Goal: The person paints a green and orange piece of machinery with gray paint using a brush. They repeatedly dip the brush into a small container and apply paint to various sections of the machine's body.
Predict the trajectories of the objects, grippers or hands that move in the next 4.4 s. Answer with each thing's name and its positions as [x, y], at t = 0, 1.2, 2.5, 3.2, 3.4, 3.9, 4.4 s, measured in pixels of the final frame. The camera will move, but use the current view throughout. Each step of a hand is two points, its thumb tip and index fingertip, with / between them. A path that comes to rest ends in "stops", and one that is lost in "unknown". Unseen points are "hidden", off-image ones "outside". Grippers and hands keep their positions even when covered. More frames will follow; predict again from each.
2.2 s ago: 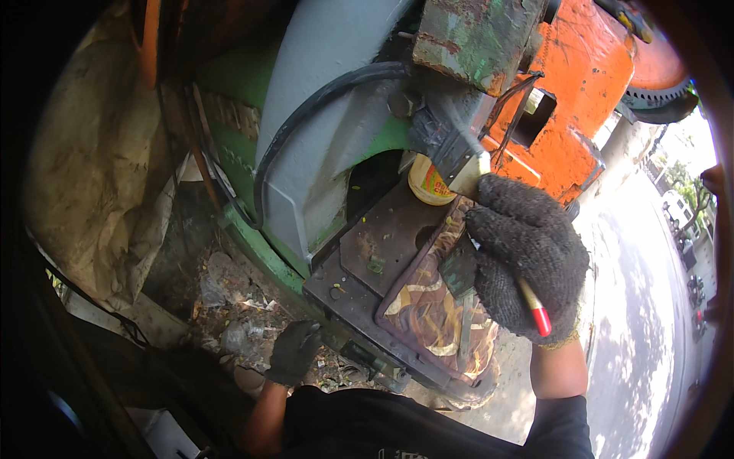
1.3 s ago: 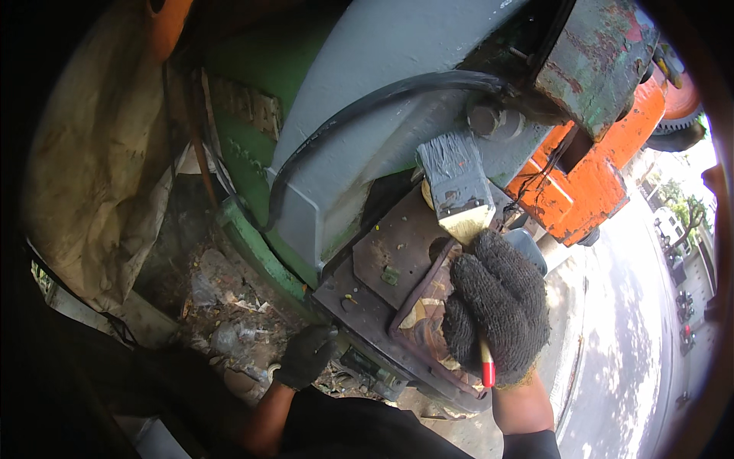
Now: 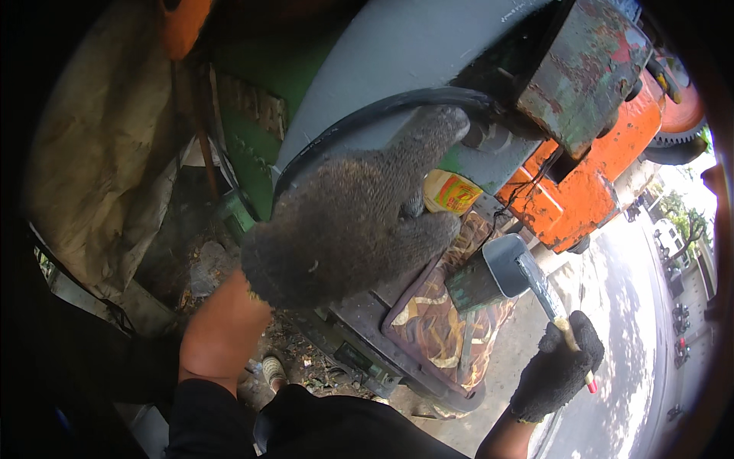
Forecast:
paintbrush with red-tipped handle: [556, 316] [505, 346] [495, 361] [497, 352] [506, 352] [500, 351] [486, 360]
left hand: [434, 215]/[443, 127] [461, 177]/[465, 136] [450, 172]/[459, 145] [443, 189]/[437, 165] [377, 238]/[373, 216] [458, 174]/[460, 119] [438, 172]/[421, 134]
right hand: [560, 334]/[563, 324] [510, 348]/[517, 344] [529, 376]/[513, 357] [503, 359]/[511, 351] [515, 357]/[516, 352] [512, 369]/[512, 346] [516, 379]/[498, 358]

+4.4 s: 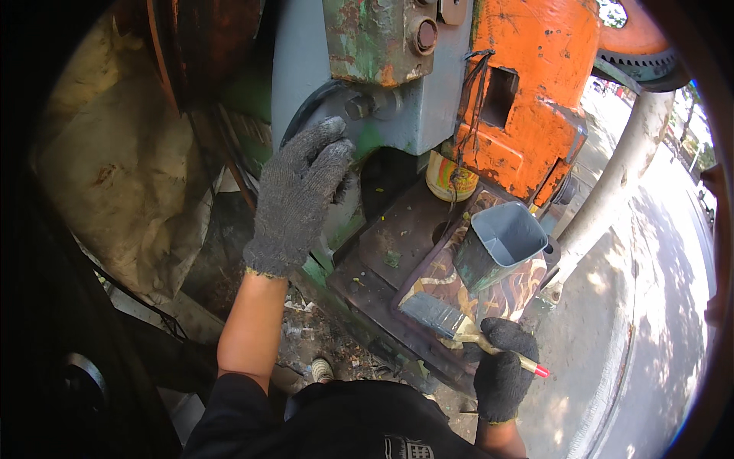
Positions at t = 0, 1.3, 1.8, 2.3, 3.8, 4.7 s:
paintbrush with red-tipped handle: [468, 332] [449, 173] [428, 196] [438, 194] [438, 149] [450, 159]
left hand: [347, 149]/[337, 125] [288, 246]/[288, 235] [300, 261]/[301, 251] [300, 270]/[303, 258] [307, 282]/[309, 273] [318, 293]/[319, 283]
right hand: [499, 352]/[488, 332] [474, 229]/[446, 195] [449, 252]/[425, 221] [439, 262]/[424, 236] [445, 227]/[436, 195] [444, 192]/[438, 163]

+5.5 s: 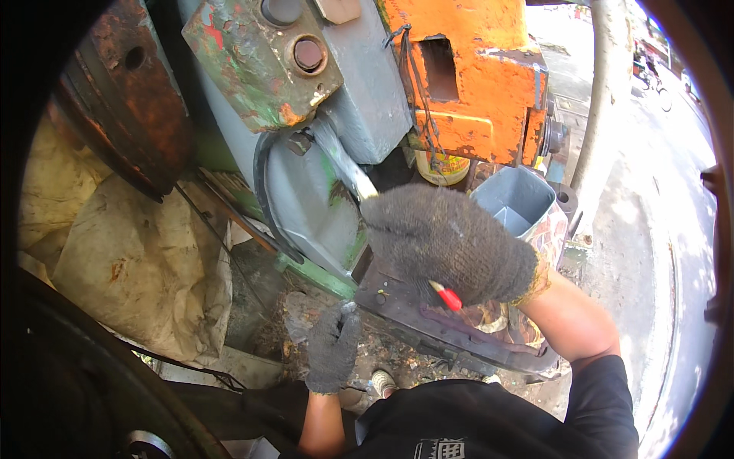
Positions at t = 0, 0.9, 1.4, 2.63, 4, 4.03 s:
paintbrush with red-tipped handle: [370, 197] [364, 191] [371, 212] [362, 230] [401, 239] [404, 243]
left hand: [353, 320]/[350, 310] [354, 327]/[354, 324] [357, 329]/[354, 316] [361, 329]/[356, 316] [287, 273]/[263, 262] [281, 256]/[250, 247]
right hand: [397, 263]/[370, 240] [388, 271]/[363, 236] [394, 262]/[365, 235] [381, 274]/[355, 247] [420, 297]/[399, 279] [423, 300]/[403, 282]

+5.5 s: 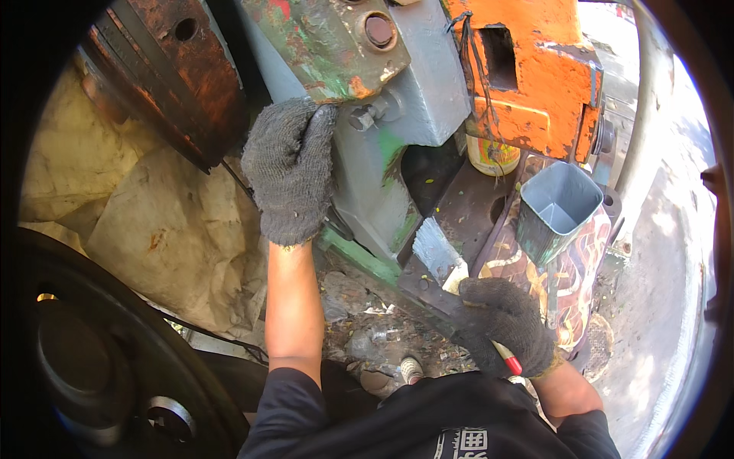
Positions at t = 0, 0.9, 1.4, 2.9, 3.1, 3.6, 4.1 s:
paintbrush with red-tipped handle: [460, 283] [480, 276] [582, 271] [605, 277] [612, 299] [603, 315] [624, 325]
black rubber hose: [316, 160] [316, 160] [316, 160] [316, 160] [316, 160] [322, 177] [323, 151]
left hand: [325, 120]/[313, 112] [309, 221]/[303, 218] [376, 366]/[371, 367] [348, 265]/[339, 256] [345, 251]/[332, 238] [346, 223]/[320, 207] [336, 199]/[317, 190]
right hand: [471, 330]/[455, 305] [487, 325]/[479, 308] [592, 305]/[592, 293] [622, 300]/[635, 277] [615, 317]/[630, 298] [603, 329]/[618, 308] [628, 335]/[638, 320]

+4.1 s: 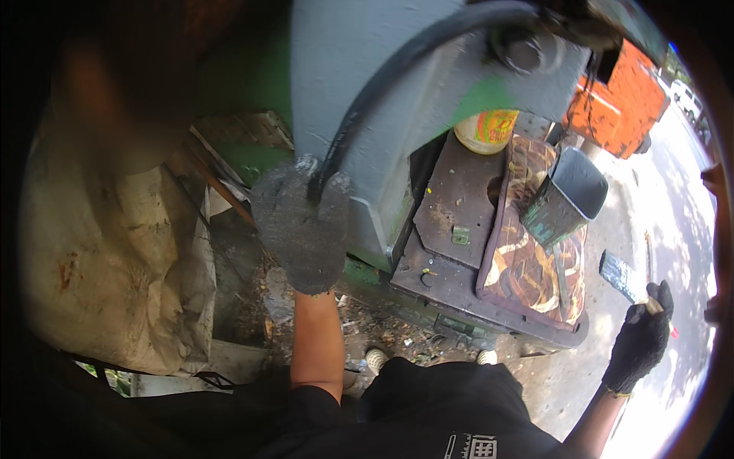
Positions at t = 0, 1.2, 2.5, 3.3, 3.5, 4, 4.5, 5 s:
paintbrush with red-tipped handle: [642, 297] [631, 315] [625, 291] [624, 290] [618, 289] [608, 293] [623, 280] [637, 276]
black rubber hose: [373, 92] [344, 41] [388, 105] [373, 144] [382, 140] stops
left hand: [341, 179]/[311, 165] [287, 156]/[274, 144] [345, 180]/[321, 170] [319, 206]/[298, 192] [316, 247]/[308, 245] [331, 340]/[326, 340] [351, 333]/[348, 344] [359, 344]/[353, 350]
right hand: [646, 304]/[653, 292] [630, 321]/[638, 307] [630, 306]/[633, 290] [627, 302]/[635, 283] [621, 301]/[628, 284] [604, 304]/[614, 289] [618, 293]/[627, 275] [638, 290]/[650, 269]

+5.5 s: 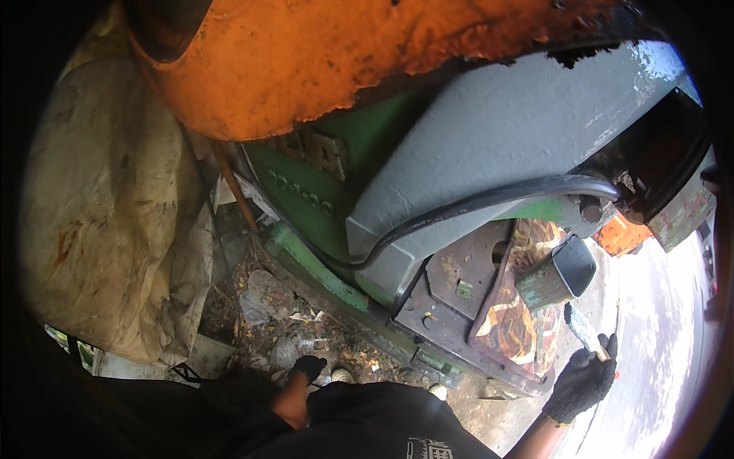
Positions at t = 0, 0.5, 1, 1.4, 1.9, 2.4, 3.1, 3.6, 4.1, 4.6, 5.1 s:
paintbrush with red-tipped handle: [594, 345] [599, 347] [598, 333] [617, 339] [615, 314] [603, 333] [594, 328] [593, 324] [598, 326] [592, 329] [591, 332]
left hand: [324, 364]/[318, 369] [329, 375]/[323, 378] [332, 380]/[327, 387] [320, 368]/[318, 367] [419, 359]/[410, 353] [461, 294]/[464, 287] [481, 286]/[481, 282] [478, 298]/[478, 293] [436, 314]/[434, 299] [370, 296]/[374, 287] [414, 297]/[411, 282]
right hand: [591, 354]/[604, 339] [595, 354]/[607, 338] [599, 341]/[613, 324] [613, 346]/[620, 337] [613, 318]/[618, 313] [604, 339]/[609, 332] [595, 336]/[602, 327] [594, 330]/[600, 322] [600, 334]/[607, 326] [594, 335]/[600, 327] [594, 337]/[600, 329]

